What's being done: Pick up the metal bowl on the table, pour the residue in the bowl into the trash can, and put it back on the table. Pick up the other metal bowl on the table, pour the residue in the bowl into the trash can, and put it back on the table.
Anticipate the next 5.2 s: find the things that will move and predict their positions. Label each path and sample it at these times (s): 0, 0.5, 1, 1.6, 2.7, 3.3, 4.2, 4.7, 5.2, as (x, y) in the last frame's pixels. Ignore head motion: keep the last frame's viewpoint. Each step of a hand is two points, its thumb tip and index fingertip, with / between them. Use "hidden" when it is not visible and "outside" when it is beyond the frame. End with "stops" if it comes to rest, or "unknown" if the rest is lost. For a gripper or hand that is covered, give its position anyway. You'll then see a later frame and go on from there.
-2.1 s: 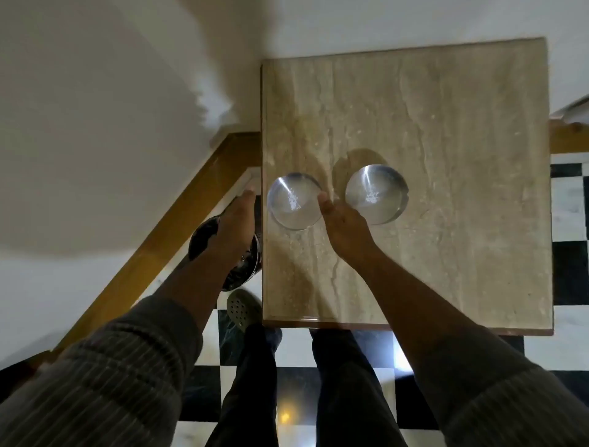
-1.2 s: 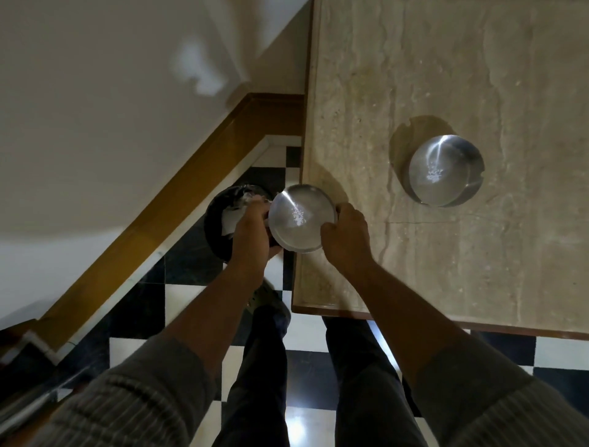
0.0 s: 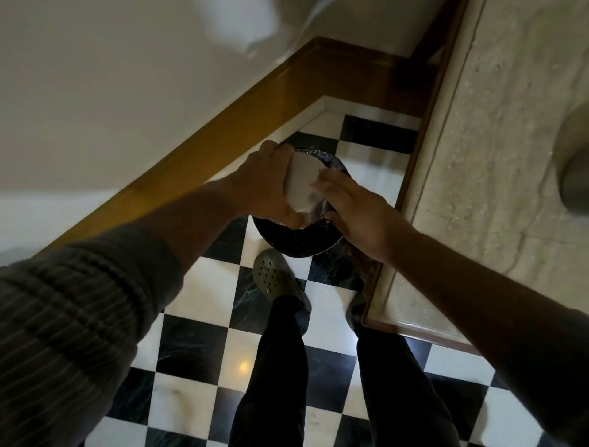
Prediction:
round metal bowl: (302, 187) (299, 190) (297, 183) (302, 182) (306, 189) (450, 147) (513, 156) stops
left hand: (304, 231)/(295, 155) (304, 237)/(292, 154) (310, 221)/(284, 152) (310, 224)/(288, 152) (286, 182)/(284, 174) (429, 110)/(415, 119) (507, 125)/(480, 129) (495, 214)/(498, 228) outside
right hand: (331, 216)/(316, 182) (297, 230)/(337, 144) (290, 239)/(309, 150) (315, 265)/(302, 181) (332, 194)/(333, 189) (484, 171)/(464, 170) (532, 189)/(516, 199) (574, 247)/(555, 253) outside

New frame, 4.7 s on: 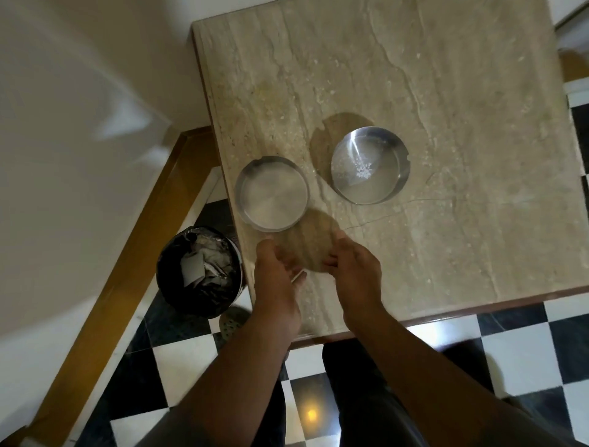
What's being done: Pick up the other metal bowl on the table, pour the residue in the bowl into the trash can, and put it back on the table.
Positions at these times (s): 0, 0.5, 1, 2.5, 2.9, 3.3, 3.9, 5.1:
round metal bowl: (370, 166) (360, 167) (360, 170) (174, 273) (192, 265) (186, 253) (183, 251) (187, 264)
left hand: (272, 239)/(294, 242) (331, 178)/(340, 176) (337, 160)/(347, 160) (141, 298)/(162, 276) (183, 301)/(175, 246) (182, 294)/(158, 234) (175, 289)/(152, 237) (172, 284)/(164, 253)
right hand: (340, 234)/(325, 246) (405, 169)/(388, 185) (386, 189)/(391, 180) (180, 282)/(160, 263) (192, 277)/(181, 263) (171, 289)/(151, 239) (160, 327)/(133, 254) (181, 276)/(174, 256)

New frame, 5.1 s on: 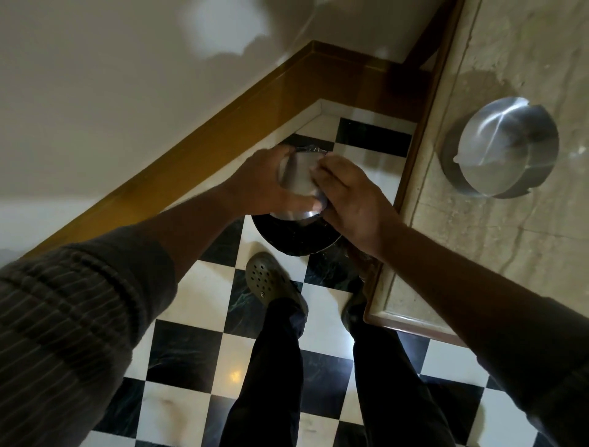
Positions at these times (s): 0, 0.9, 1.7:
round metal bowl: (298, 186) (570, 109) outside
left hand: (319, 199)/(296, 161) (558, 31)/(570, 66) outside
right hand: (318, 195)/(319, 169) outside outside

